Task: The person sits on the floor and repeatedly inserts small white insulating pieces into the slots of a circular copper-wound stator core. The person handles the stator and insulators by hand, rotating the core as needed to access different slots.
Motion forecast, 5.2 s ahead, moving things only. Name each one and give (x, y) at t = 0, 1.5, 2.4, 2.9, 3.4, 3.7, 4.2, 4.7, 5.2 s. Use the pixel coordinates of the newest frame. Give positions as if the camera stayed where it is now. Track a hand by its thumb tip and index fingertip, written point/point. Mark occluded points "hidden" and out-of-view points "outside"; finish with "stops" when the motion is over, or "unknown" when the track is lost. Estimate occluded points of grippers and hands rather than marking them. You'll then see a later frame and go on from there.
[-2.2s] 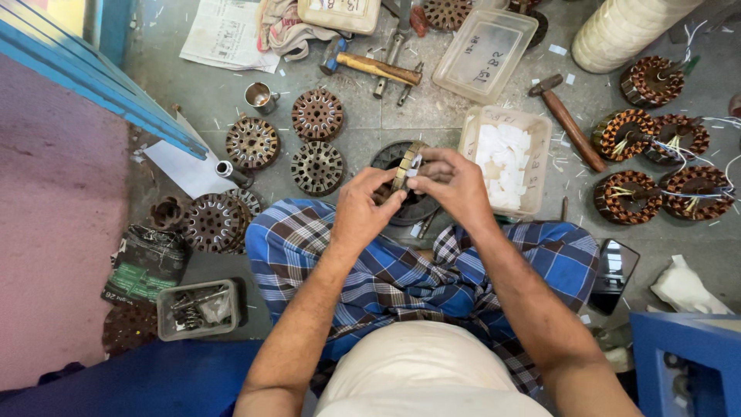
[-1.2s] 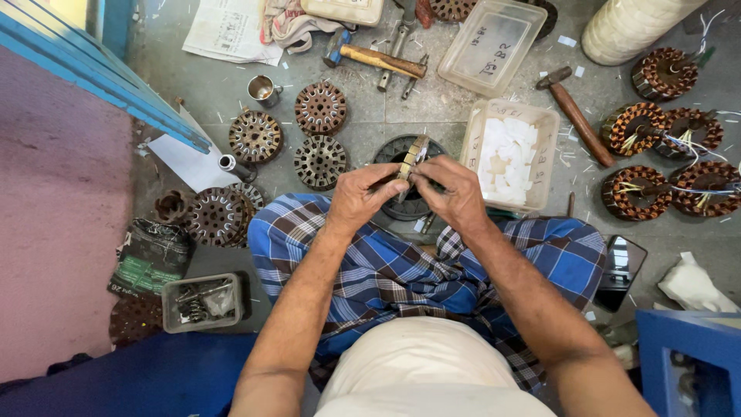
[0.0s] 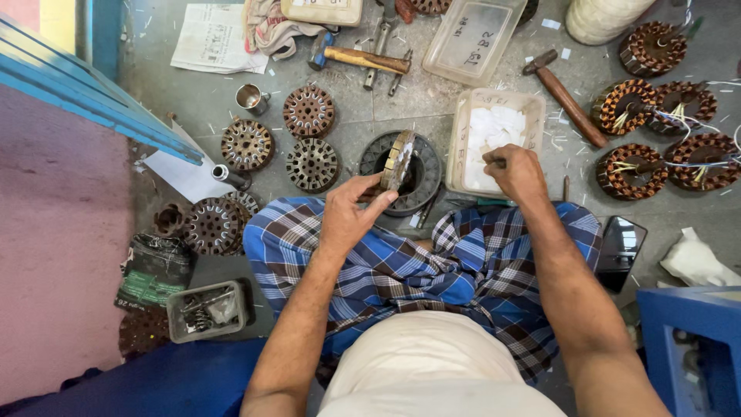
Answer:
small white insulating piece: hidden (414, 232) (399, 175) (401, 174) (402, 174) hidden hidden hidden hidden
left hand: (394, 193)/(385, 174) (411, 225)/(409, 221) (390, 192)/(385, 173) (392, 191)/(387, 171) (391, 187)/(388, 170) (391, 188)/(387, 168) (387, 186)/(376, 166) (391, 189)/(379, 163) (387, 182)/(378, 158)
right hand: (484, 167)/(486, 156) (419, 226)/(420, 220) (405, 179)/(403, 170) (403, 177)/(409, 163) (404, 177)/(407, 173) (402, 176)/(405, 169) (399, 179)/(395, 169) (463, 166)/(467, 154) (475, 175)/(479, 164)

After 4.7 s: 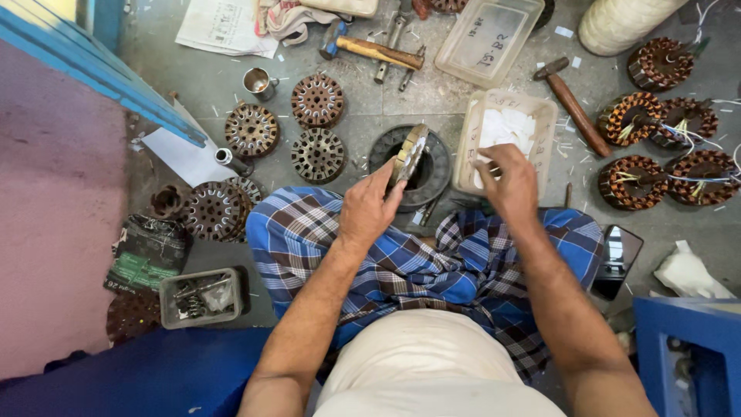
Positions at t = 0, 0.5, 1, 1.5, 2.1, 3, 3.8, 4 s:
small white insulating piece: hidden hidden hidden hidden (427, 208) (416, 177) (413, 170) hidden
left hand: (405, 184)/(395, 157) (402, 177)/(394, 151) (405, 184)/(396, 170) (407, 187)/(386, 172) (422, 215)/(423, 203) (397, 186)/(392, 175) (401, 185)/(401, 165) (401, 185)/(402, 165)
right hand: (477, 165)/(481, 153) (484, 175)/(488, 164) (501, 168)/(507, 164) (493, 167)/(496, 165) (436, 212)/(436, 199) (422, 183)/(421, 171) (417, 170)/(422, 165) (417, 169)/(419, 164)

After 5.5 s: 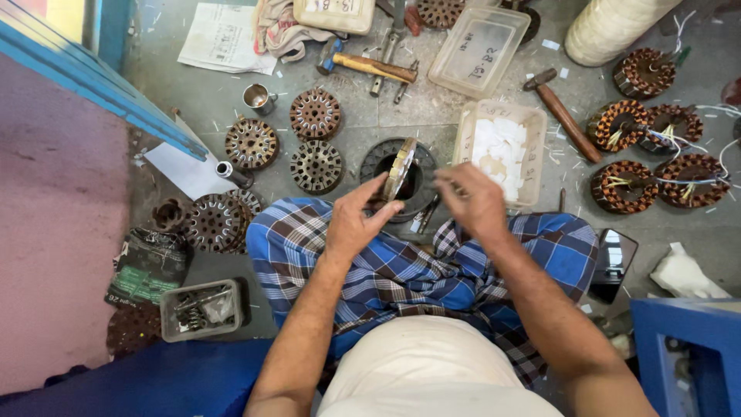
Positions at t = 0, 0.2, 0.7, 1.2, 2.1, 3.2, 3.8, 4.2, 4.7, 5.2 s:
small white insulating piece: hidden hidden hidden (437, 200) (404, 179) (400, 180) hidden hidden hidden hidden
left hand: (398, 202)/(387, 178) (393, 192)/(385, 177) (399, 196)/(386, 174) (424, 211)/(422, 197) (393, 196)/(380, 176) (395, 193)/(391, 173) (393, 194)/(388, 174) (394, 197)/(389, 176) (393, 195)/(384, 180) (393, 196)/(383, 179)
right hand: (436, 182)/(435, 173) (482, 176)/(489, 164) (482, 173)/(486, 165) (448, 202)/(446, 194) (410, 187)/(412, 174) (411, 182)/(409, 177) (402, 181)/(402, 174) (404, 188)/(404, 179) (477, 171)/(481, 160) (482, 178)/(487, 171)

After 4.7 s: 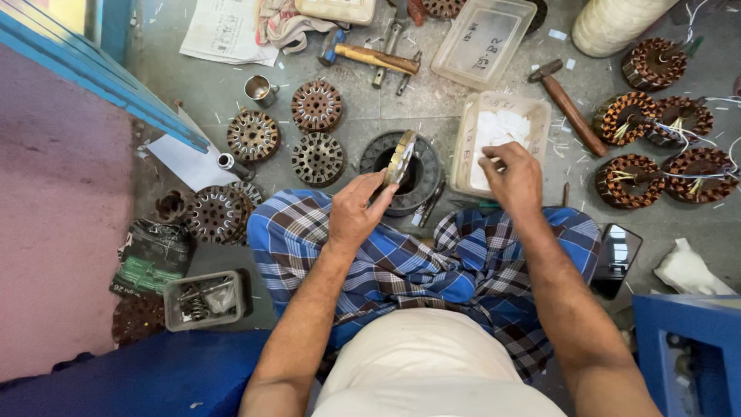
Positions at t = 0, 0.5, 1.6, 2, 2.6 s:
small white insulating piece: hidden hidden (417, 219) (407, 219) (397, 172)
left hand: (395, 186)/(386, 170) (395, 187)/(385, 169) (411, 221)/(410, 220) (404, 215)/(399, 215) (390, 183)/(384, 164)
right hand: (480, 164)/(484, 153) (485, 172)/(490, 165) (424, 216)/(424, 212) (414, 230)/(410, 212) (404, 175)/(403, 164)

